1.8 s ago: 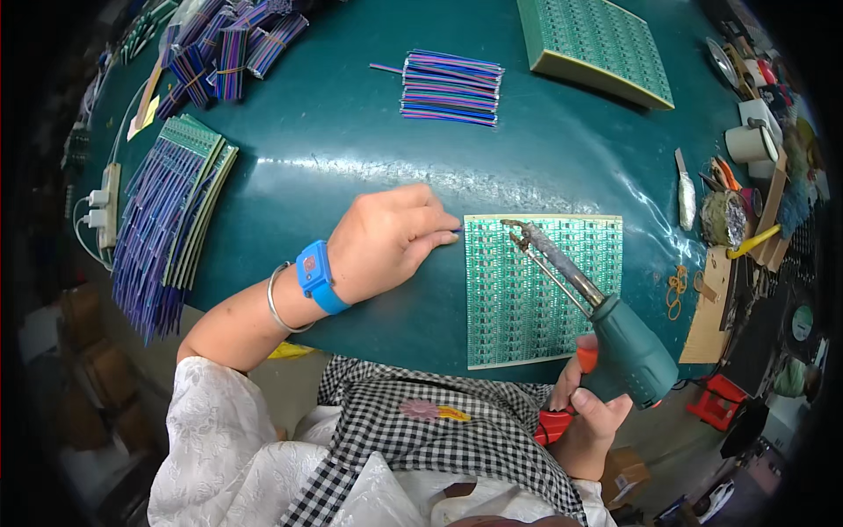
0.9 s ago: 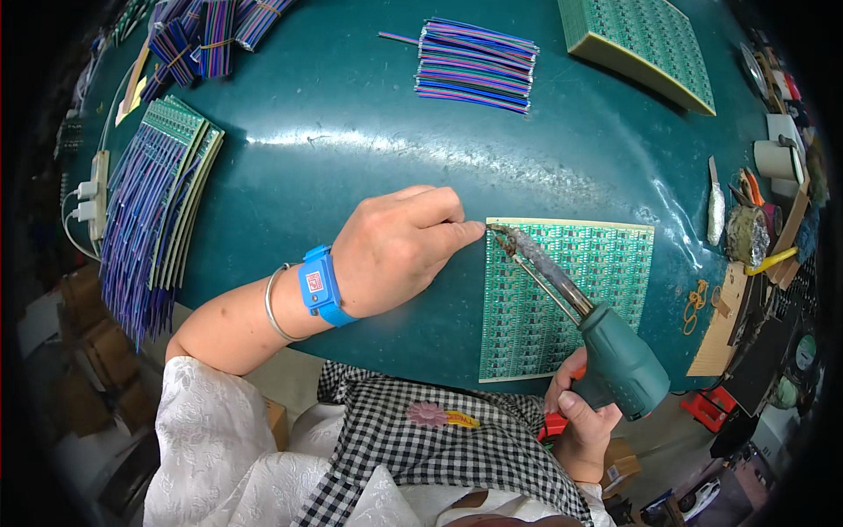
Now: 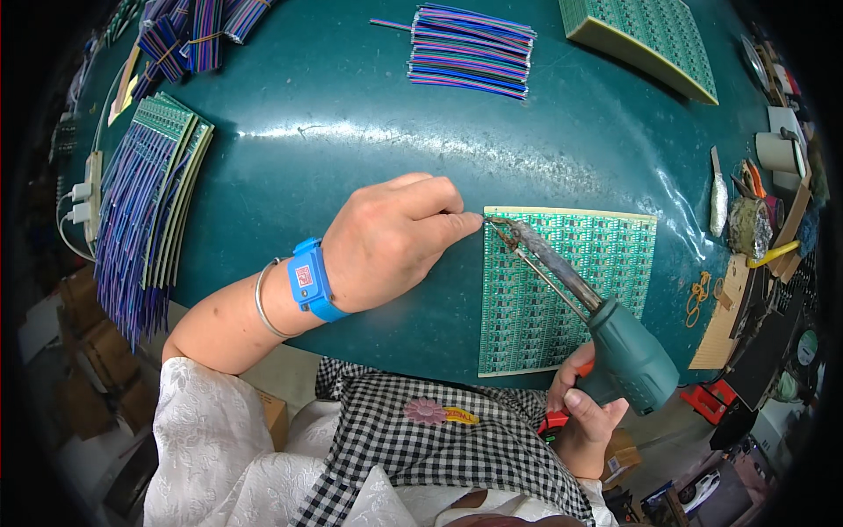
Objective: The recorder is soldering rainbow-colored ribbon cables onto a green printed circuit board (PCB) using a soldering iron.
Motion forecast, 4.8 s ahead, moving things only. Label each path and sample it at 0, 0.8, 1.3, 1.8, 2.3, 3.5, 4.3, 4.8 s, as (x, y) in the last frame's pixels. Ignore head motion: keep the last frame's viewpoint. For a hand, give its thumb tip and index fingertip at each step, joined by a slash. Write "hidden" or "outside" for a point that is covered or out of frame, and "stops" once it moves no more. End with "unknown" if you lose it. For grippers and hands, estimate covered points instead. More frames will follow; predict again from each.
green soldering gun: (616, 329) (625, 330) (620, 331) (628, 334) (634, 332) (638, 329) (756, 344) (732, 367)
rainbow ribbon cable: (477, 217) (456, 215) (457, 216) (455, 216) (457, 219) (467, 218) (476, 247) (476, 247)
left hand: (450, 229)/(472, 220) (447, 232)/(469, 220) (447, 232)/(472, 221) (440, 236)/(470, 220) (438, 241)/(471, 220) (436, 238)/(470, 223) (441, 175)/(451, 153) (477, 107)/(475, 96)
right hand: (565, 394)/(577, 344) (572, 393)/(582, 340) (566, 392)/(578, 352) (573, 398)/(586, 345) (578, 393)/(589, 350) (586, 394)/(593, 334) (718, 356)/(734, 327) (678, 394)/(705, 354)

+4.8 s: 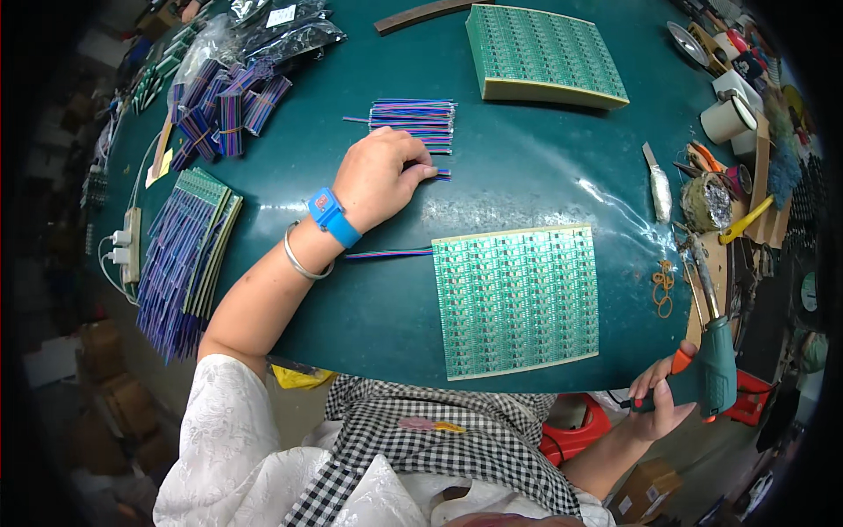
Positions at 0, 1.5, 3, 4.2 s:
green soldering gun: (717, 340) (645, 348) (585, 330) (580, 335)
rainbow ribbon cable: (435, 173) (437, 197) (413, 253) (411, 257)
left hand: (425, 170)/(422, 163) (433, 198)/(435, 199) (411, 272)/(428, 260) (408, 275)/(425, 264)
right hand: (661, 381)/(686, 337) (590, 401)/(614, 347) (533, 393)/(552, 354) (532, 397)/(547, 362)

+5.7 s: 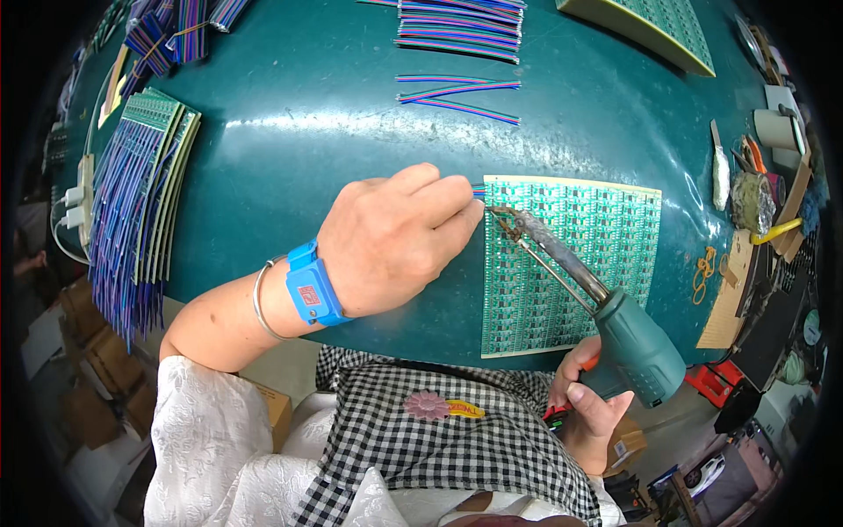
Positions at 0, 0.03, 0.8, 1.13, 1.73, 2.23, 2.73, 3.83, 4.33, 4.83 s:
green soldering gun: (626, 320) (625, 321) (664, 316) (686, 322) (657, 343) (639, 346) (626, 331) stops
rainbow ribbon cable: (461, 108) (461, 108) (461, 108) (461, 108) (490, 149) (455, 210) (449, 213) (454, 215) (470, 210) (476, 209)
rainbow ribbon cable: (456, 90) (456, 90) (456, 90) (456, 90) (443, 263) (406, 340) stops
left hand: (439, 228)/(473, 205) (438, 227)/(472, 205) (438, 232)/(469, 207) (451, 175)/(454, 162) (486, 159)/(492, 144) (447, 227)/(481, 220) (431, 232)/(472, 215) (432, 236)/(474, 217) (428, 238)/(469, 219) (431, 244)/(470, 218)
right hand: (571, 386)/(583, 347) (570, 386)/(583, 348) (607, 388)/(615, 322) (627, 386)/(641, 318) (604, 406)/(615, 343) (584, 407)/(597, 344) (570, 393)/(583, 345) (569, 393)/(579, 359) stops

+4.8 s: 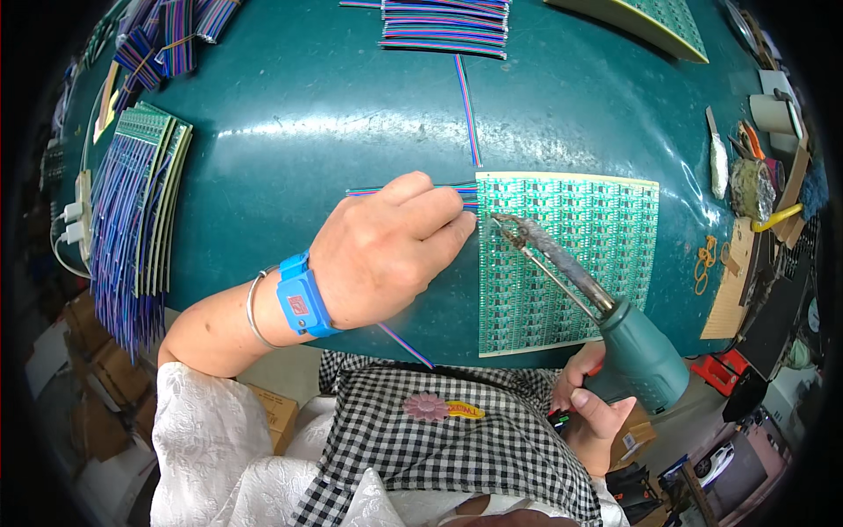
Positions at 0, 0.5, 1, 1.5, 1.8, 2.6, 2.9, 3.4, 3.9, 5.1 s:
green soldering gun: (630, 329) (623, 333) (640, 330) (767, 351) (780, 300) (740, 343) (689, 398) (618, 343) stops
rainbow ribbon cable: (403, 344) (403, 344) (403, 344) (403, 344) (403, 344) (436, 340) (450, 221) stops
left hand: (424, 245)/(461, 217) (422, 244)/(463, 217) (421, 246)/(461, 219) (412, 224)/(457, 214) (408, 231)/(448, 218) (413, 339)/(434, 323) (443, 239)/(476, 230) (435, 241)/(468, 229) stops
right hand: (574, 393)/(585, 355) (569, 393)/(580, 362) (584, 396)/(593, 341) (712, 391)/(737, 334) (741, 311)/(755, 286) (677, 383)/(708, 322) (609, 427)/(648, 375) (558, 404)/(576, 347) (557, 400)/(571, 359) (564, 401)/(580, 362)

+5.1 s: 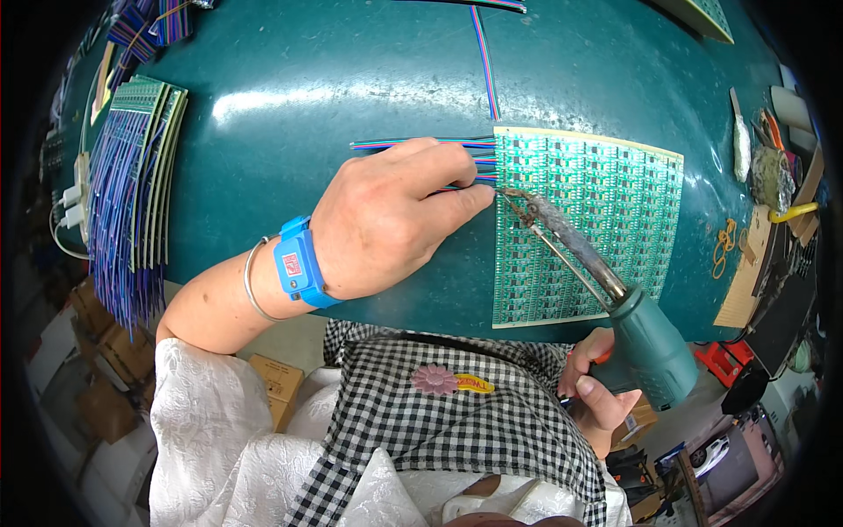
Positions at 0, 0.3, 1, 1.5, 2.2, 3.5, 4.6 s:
green soldering gun: (641, 320) (656, 323) (651, 329) (653, 322) (652, 322) (691, 325) (636, 324)
rainbow ribbon cable: (461, 186) (463, 185) (468, 187) (472, 185) (489, 184) (486, 194) (486, 194)
rainbow ribbon cable: (486, 62) (486, 62) (486, 62) (486, 62) (486, 62) (482, 101) (460, 208)
left hand: (446, 207)/(482, 194) (448, 207)/(484, 194) (445, 214)/(481, 195) (443, 214)/(478, 195) (438, 223)/(483, 195) (466, 88)/(472, 69) (453, 222)/(486, 207)
right hand: (578, 380)/(595, 339) (590, 385)/(604, 338) (586, 386)/(602, 340) (591, 384)/(604, 328) (590, 386)/(604, 339) (630, 386)/(646, 322) (578, 384)/(589, 340)

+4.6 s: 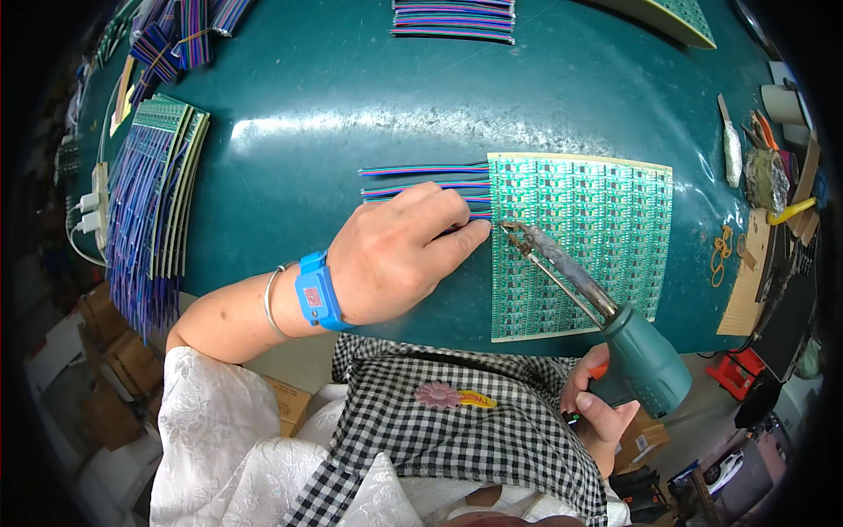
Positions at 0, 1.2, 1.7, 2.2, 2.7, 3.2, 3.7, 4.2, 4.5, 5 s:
green soldering gun: (634, 335) (641, 338) (638, 335) (633, 338) (640, 339) (637, 342) (630, 343) (630, 343) (656, 335) (625, 341)
rainbow ribbon cable: (458, 228) (464, 227) (481, 221) stops
left hand: (453, 242)/(482, 227) (447, 244)/(478, 227) (439, 248)/(481, 227) (435, 251)/(476, 228) (434, 253)/(475, 228) (438, 254)/(478, 229) (438, 264)/(475, 233) (439, 267)/(476, 235) stops
right hand: (578, 395)/(589, 353) (584, 399)/(595, 355) (579, 396)/(594, 357) (577, 397)/(590, 365) (583, 401)/(594, 353) (580, 402)/(591, 359) (570, 399)/(588, 368) (574, 398)/(588, 363) (596, 401)/(605, 345) (569, 400)/(581, 370)

